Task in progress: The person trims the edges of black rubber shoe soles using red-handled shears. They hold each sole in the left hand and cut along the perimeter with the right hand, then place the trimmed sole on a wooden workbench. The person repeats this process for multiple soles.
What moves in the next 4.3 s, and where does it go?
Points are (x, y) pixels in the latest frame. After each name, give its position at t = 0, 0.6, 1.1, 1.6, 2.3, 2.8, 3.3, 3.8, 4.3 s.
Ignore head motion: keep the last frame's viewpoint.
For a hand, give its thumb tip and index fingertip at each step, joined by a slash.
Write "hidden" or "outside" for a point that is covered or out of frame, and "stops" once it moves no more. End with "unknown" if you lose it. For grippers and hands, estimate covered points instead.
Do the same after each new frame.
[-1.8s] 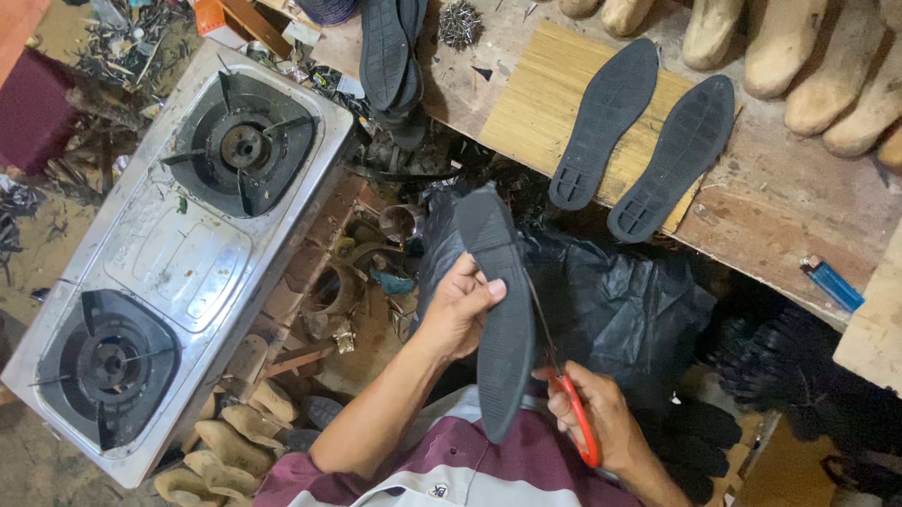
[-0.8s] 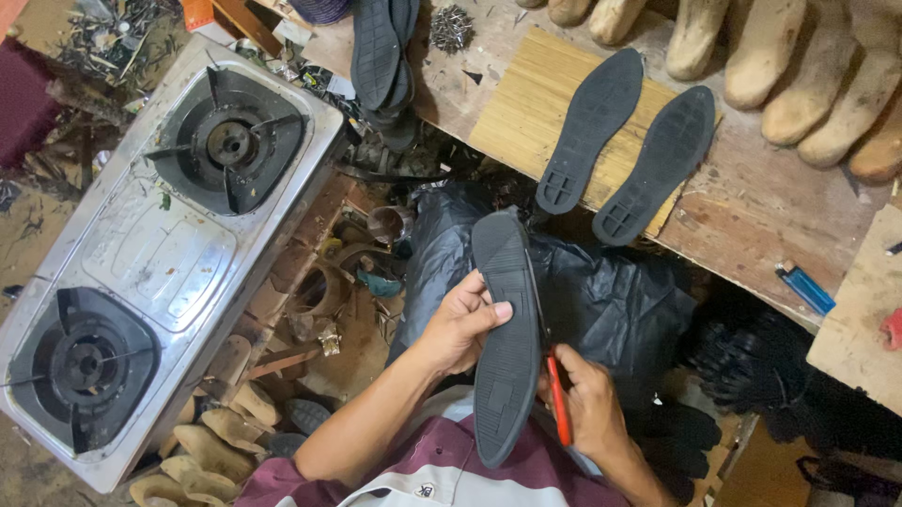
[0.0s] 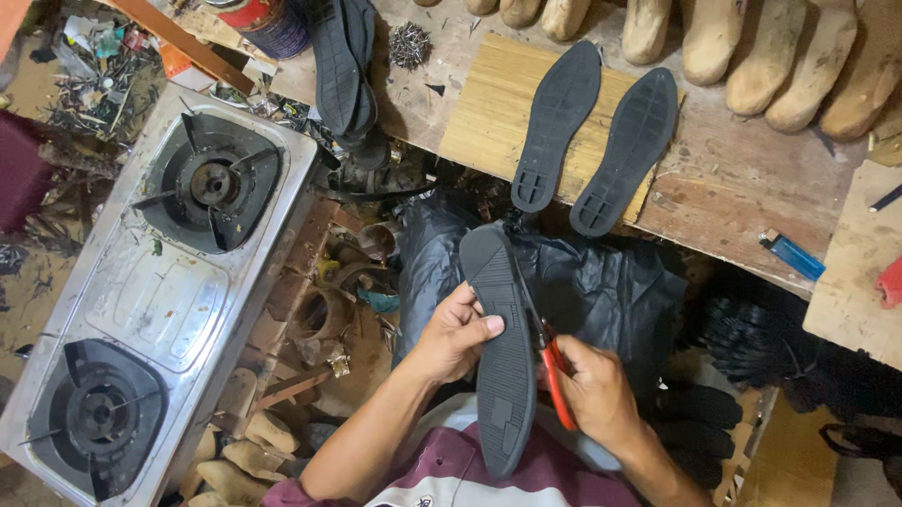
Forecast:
red-handled shears: (547, 348) (535, 325) (536, 340) (573, 370) (547, 345) (538, 336) (551, 328) (559, 334) (575, 342)
black rubber shoe sole: (505, 346) (480, 312) (467, 318) (465, 319) (436, 333) (480, 322) (476, 318) (485, 330) (473, 340)
left hand: (498, 322)/(504, 281) (449, 285)/(461, 270) (453, 303)/(464, 286) (443, 321)/(458, 295) (425, 251)/(477, 255) (442, 270)/(479, 261) (446, 262)/(480, 249) (493, 300)/(498, 271) (495, 315)/(507, 294)
right hand: (541, 361)/(545, 355) (508, 358)/(539, 309) (515, 376)/(544, 332) (562, 415)/(592, 378) (529, 377)/(558, 349) (523, 362)/(548, 336) (538, 356)/(571, 322) (545, 367)/(584, 335) (569, 376)/(600, 334)

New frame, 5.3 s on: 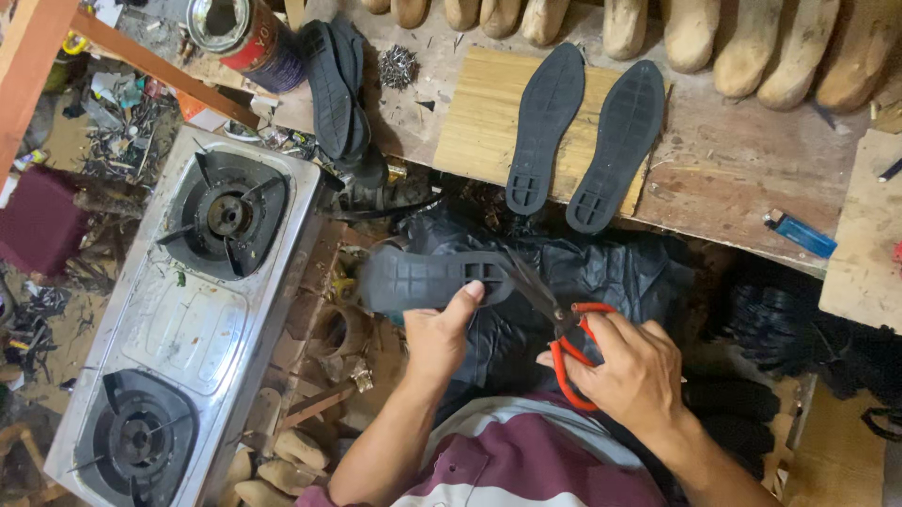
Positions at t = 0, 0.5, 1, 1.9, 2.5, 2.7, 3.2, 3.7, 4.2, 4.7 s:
red-handled shears: (564, 325) (567, 330) (575, 335) (586, 360) (568, 350) (569, 347) (571, 347) (579, 349) (586, 368) (579, 377)
black rubber shoe sole: (434, 280) (435, 290) (435, 284) (495, 209) (533, 127) (544, 121) (551, 116) (580, 198) (462, 247) (467, 260)
left hand: (472, 289)/(468, 276) (482, 298)/(473, 282) (478, 302)/(470, 282) (500, 265)/(507, 237) (536, 214)/(514, 160) (542, 208)/(526, 162) (535, 172)/(516, 137) (522, 274)/(525, 240) (495, 283)/(483, 237) (496, 302)/(487, 254)
right hand: (546, 360)/(585, 323) (551, 367)/(591, 331) (565, 371)/(598, 332) (574, 373)/(593, 358) (563, 371)/(587, 356) (560, 370)/(588, 352) (563, 368)/(587, 345) (570, 361)/(595, 365) (570, 400)/(585, 381) (558, 404)/(587, 388)

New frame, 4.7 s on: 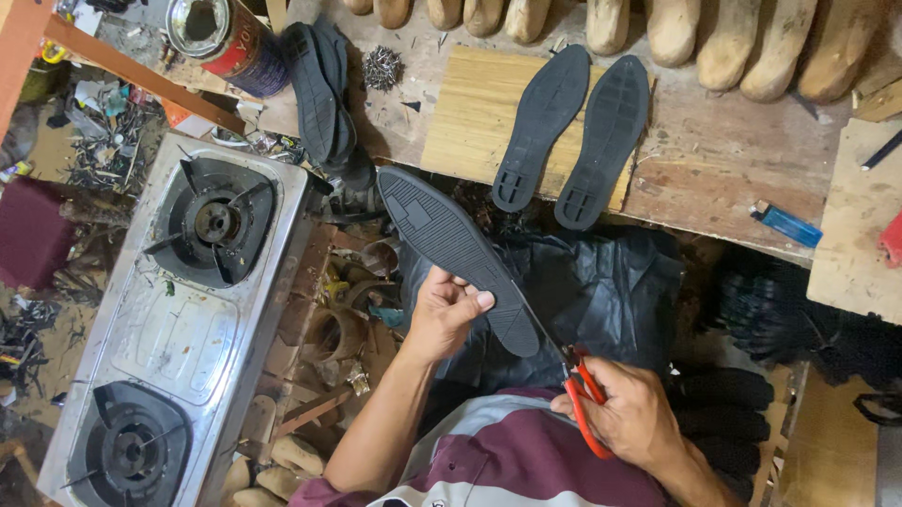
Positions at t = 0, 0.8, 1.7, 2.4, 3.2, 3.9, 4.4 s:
red-handled shears: (574, 373) (564, 376) (564, 374) (572, 369) (579, 372) (583, 360) (577, 338)
black rubber shoe sole: (458, 259) (470, 275) (488, 294) (506, 299) (517, 300) (517, 297) (536, 126)
left hand: (488, 300)/(478, 253) (492, 318)/(486, 275) (500, 325)/(504, 296) (515, 335)/(520, 306) (523, 335)/(529, 305) (519, 331)/(528, 299) (511, 183)/(497, 131)
right hand: (553, 400)/(581, 383) (543, 404)/(573, 389) (550, 392)/(563, 380) (554, 387)/(575, 386) (566, 389)/(564, 377) (564, 378)/(573, 362) (563, 351)/(580, 365)

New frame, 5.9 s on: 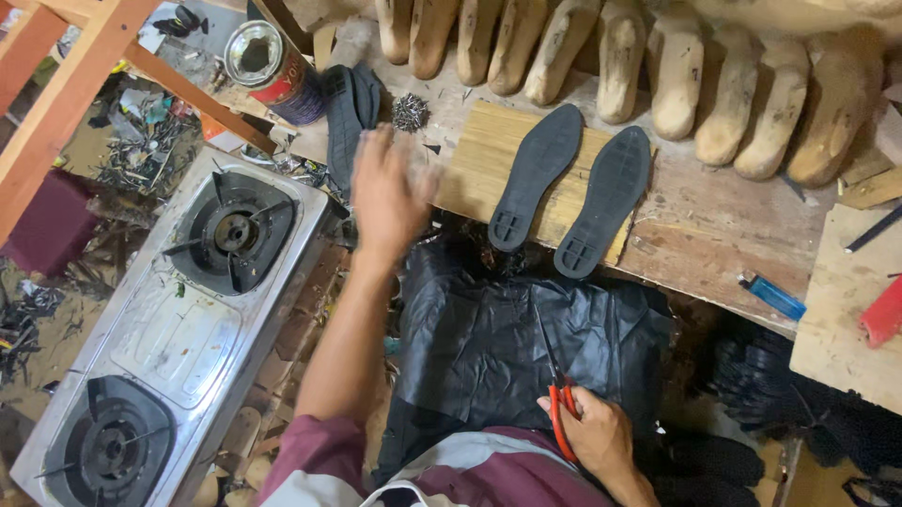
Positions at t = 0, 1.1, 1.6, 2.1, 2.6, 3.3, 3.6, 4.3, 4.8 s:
red-handled shears: (558, 386) (584, 360) (572, 370) (579, 396) (724, 376) (603, 415) (552, 441) (556, 439) (566, 453)
black rubber shoe sole: (341, 124) (480, 323) (493, 340) (493, 354) (585, 395) (477, 384) (476, 373) (470, 379) (472, 402)
left hand: (436, 167)/(404, 132) (433, 255)/(450, 257) (436, 326)/(467, 270) (485, 357)/(492, 314) (512, 427)/(516, 410) (441, 362)/(438, 315) (456, 361)/(444, 313) (466, 383)/(445, 315) (474, 415)/(475, 336)
right hand: (544, 400)/(563, 408) (549, 399)/(569, 349) (538, 398)/(549, 377) (556, 410)/(559, 385) (653, 376)/(672, 371) (576, 434)/(595, 406) (523, 473)/(556, 435) (525, 473)/(558, 445) (544, 503)/(581, 457)

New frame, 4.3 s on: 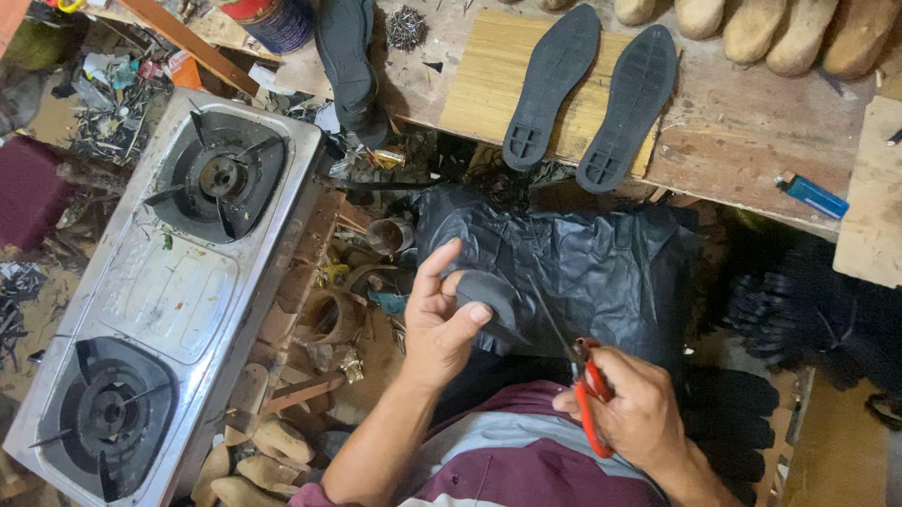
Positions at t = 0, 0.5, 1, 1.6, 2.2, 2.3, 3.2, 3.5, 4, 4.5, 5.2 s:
red-handled shears: (582, 366) (596, 376) (598, 378) (613, 399) (607, 366) (589, 374) (573, 368) (581, 377) (580, 414) (565, 392) (578, 389)
black rubber shoe sole: (492, 304) (498, 323) (498, 332) (488, 345) (394, 199) (422, 249) (493, 291) (476, 306) (500, 320) (494, 312) (508, 313)
left hand: (486, 311)/(458, 244) (497, 342)/(495, 258) (497, 354)/(505, 262) (501, 374)/(530, 278) (438, 294)/(416, 233) (439, 293)/(426, 241) (505, 343)/(502, 294) (485, 311)/(485, 278) (504, 330)/(508, 297) (504, 322)/(505, 281) (501, 317)/(509, 287)
right hand: (551, 403)/(585, 372) (575, 428)/(612, 379) (579, 435)/(606, 365) (605, 453)/(627, 396) (591, 398)/(610, 372) (571, 410)/(595, 382) (541, 403)/(574, 388) (559, 404)/(561, 382) (566, 432)/(556, 414) (566, 421)/(555, 406) (574, 412)/(566, 413)

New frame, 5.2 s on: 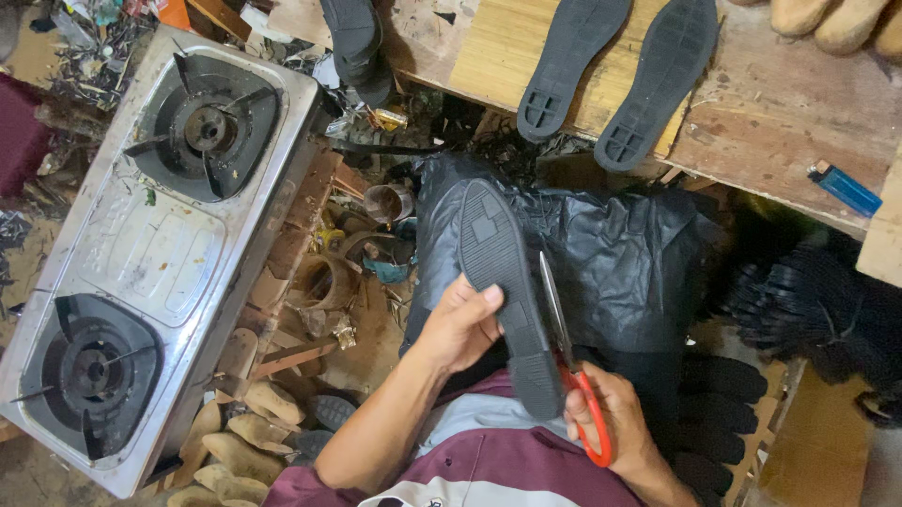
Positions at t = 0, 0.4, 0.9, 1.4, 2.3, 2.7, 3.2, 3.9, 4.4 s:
red-handled shears: (574, 372) (558, 353) (550, 353) (552, 341) (545, 348) (546, 345) (557, 347) (602, 314) (698, 277)
black rubber shoe sole: (509, 293) (491, 286) (492, 306) (475, 271) (482, 289) (485, 296) (486, 295) (527, 328) (564, 288)
left hand: (501, 297)/(511, 265) (492, 306)/(498, 272) (497, 320)/(510, 296) (466, 275)/(462, 236) (472, 291)/(475, 250) (476, 296)/(477, 258) (478, 302)/(481, 273) (507, 337)/(524, 300) (496, 322)/(525, 270)
right hand: (568, 395)/(558, 394) (530, 387)/(566, 349) (524, 391)/(566, 362) (522, 373)/(561, 329) (518, 393)/(556, 354) (517, 386)/(561, 362) (529, 384)/(574, 361) (558, 345)/(589, 317) (644, 290)/(660, 277)

